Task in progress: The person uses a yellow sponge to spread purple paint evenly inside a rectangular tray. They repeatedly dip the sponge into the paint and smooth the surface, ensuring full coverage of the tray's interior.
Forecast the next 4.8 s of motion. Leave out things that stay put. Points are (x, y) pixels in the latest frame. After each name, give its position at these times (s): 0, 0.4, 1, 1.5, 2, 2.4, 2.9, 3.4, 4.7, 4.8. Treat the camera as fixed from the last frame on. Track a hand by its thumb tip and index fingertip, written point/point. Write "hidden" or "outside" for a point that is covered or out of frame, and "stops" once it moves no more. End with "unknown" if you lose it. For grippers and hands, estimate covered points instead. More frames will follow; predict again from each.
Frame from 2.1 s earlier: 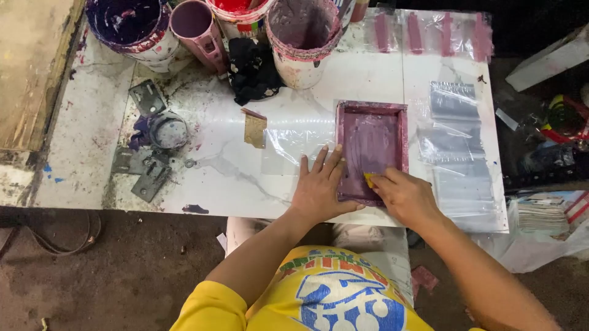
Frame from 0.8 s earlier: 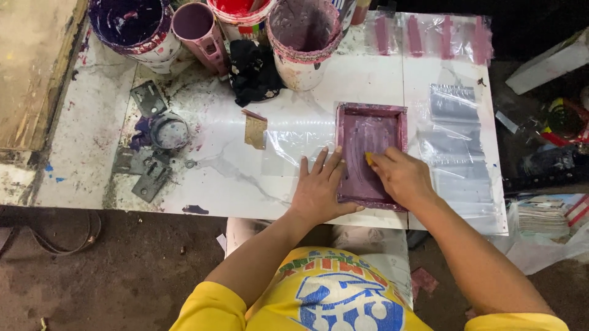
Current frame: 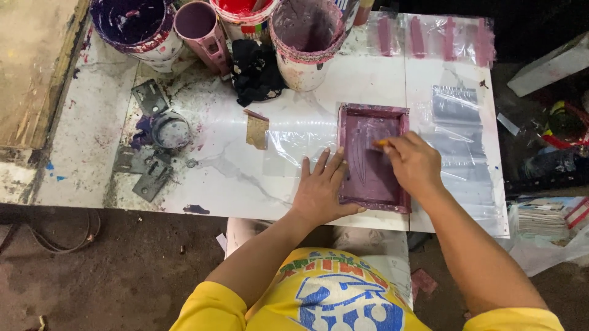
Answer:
small yellow squeegee sponge: (381, 143) (364, 124) (357, 160) (374, 173) (373, 129) (373, 166) (382, 166) (367, 132) (378, 122) (373, 127)
right hand: (384, 148)/(386, 142) (367, 125)/(368, 122) (364, 162)/(359, 160) (379, 176)/(376, 172) (375, 131)/(376, 127) (378, 172)/(375, 168) (386, 171)/(384, 165) (370, 137)/(370, 132) (383, 125)/(381, 123) (376, 130)/(374, 127)

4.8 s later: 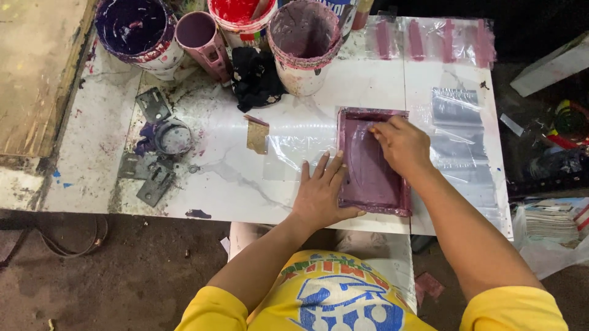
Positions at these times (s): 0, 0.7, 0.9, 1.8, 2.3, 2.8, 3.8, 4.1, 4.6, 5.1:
small yellow squeegee sponge: (373, 130) (373, 190) (380, 169) (380, 192) (381, 142) (370, 147) (373, 153) (365, 127) (362, 168) (376, 179)
right hand: (376, 133)/(374, 130) (377, 196)/(373, 193) (382, 172)/(380, 169) (383, 200)/(381, 192) (384, 148)/(385, 141) (373, 154)/(370, 150) (377, 155)/(375, 152) (370, 129)/(369, 127) (366, 176)/(361, 173) (381, 184)/(378, 179)

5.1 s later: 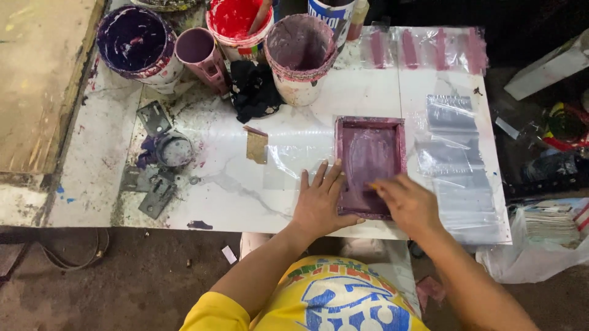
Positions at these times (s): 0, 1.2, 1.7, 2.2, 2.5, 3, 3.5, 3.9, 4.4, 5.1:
small yellow squeegee sponge: (375, 186) (364, 198) (372, 137) (368, 170) (371, 193) (379, 140) (376, 178) (375, 200) (365, 136) (367, 197)
right hand: (380, 191)/(377, 186) (373, 202)/(369, 201) (377, 140)/(375, 136) (374, 176)/(369, 172) (376, 198)/(370, 196) (382, 145)/(382, 139) (379, 187)/(373, 179) (379, 203)/(375, 198) (371, 138)/(368, 136) (374, 202)/(369, 198)

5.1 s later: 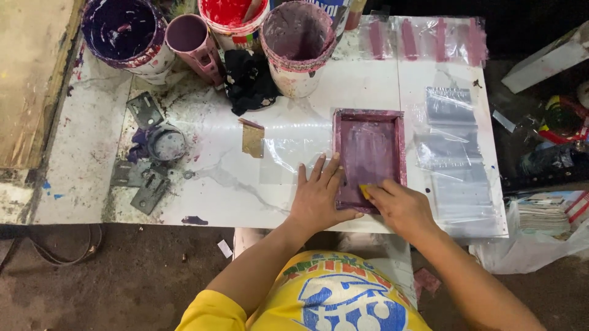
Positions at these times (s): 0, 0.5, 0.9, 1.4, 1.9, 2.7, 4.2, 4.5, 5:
small yellow squeegee sponge: (365, 191) (372, 139) (368, 144) (371, 195) (379, 167) (383, 192) (373, 180) (379, 136) (361, 132)
right hand: (373, 197)/(367, 192) (375, 143)/(375, 139) (369, 151)/(368, 145) (375, 203)/(371, 199) (380, 172)/(380, 166) (383, 195)/(387, 191) (370, 179)/(374, 177) (382, 138)/(382, 133) (366, 134)/(366, 134)

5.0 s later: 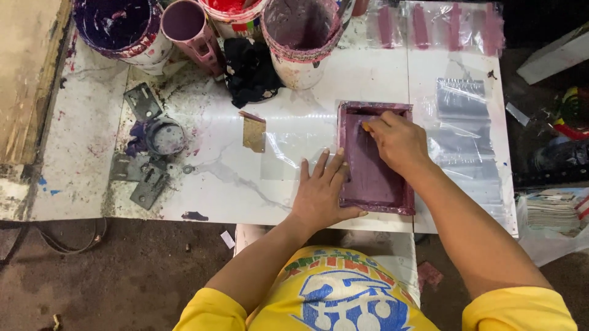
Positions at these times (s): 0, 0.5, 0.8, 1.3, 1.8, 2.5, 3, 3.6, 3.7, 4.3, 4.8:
small yellow squeegee sponge: (366, 126) (368, 171) (371, 194) (364, 126) (365, 179) (377, 201) (385, 209) (405, 192) stops
left hand: (363, 212)/(346, 165) (362, 211)/(345, 164) (363, 211)/(346, 164) (362, 212)/(345, 165) (362, 211)/(345, 165) (365, 209)/(347, 164) (355, 192)/(346, 164) (328, 174)/(320, 147) (315, 169)/(306, 142) (302, 166)/(298, 145) (299, 166)/(298, 146)
right hand: (371, 128)/(372, 128) (375, 173)/(371, 172) (378, 194)/(379, 196) (367, 125)/(369, 125) (372, 180)/(371, 179) (380, 202)/(373, 196) (375, 215)/(379, 196) (410, 187)/(415, 182) (408, 190)/(415, 186) stops

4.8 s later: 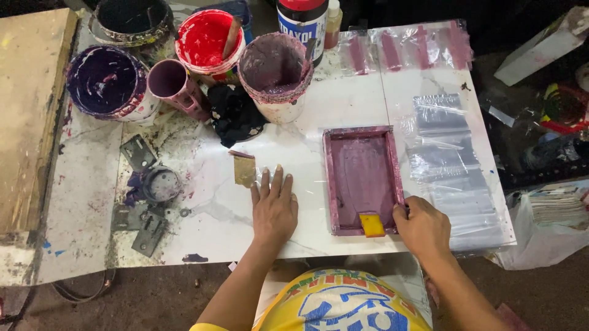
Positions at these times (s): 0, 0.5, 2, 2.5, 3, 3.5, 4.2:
purple rectangular screen frame tray: (364, 180) (393, 167) (327, 187) stops
left hand: (292, 197)/(290, 177) (291, 196)/(291, 176) (289, 214)/(288, 197) stops
right hand: (400, 207)/(406, 206) (425, 201)/(429, 202) (364, 220)/(363, 212) stops

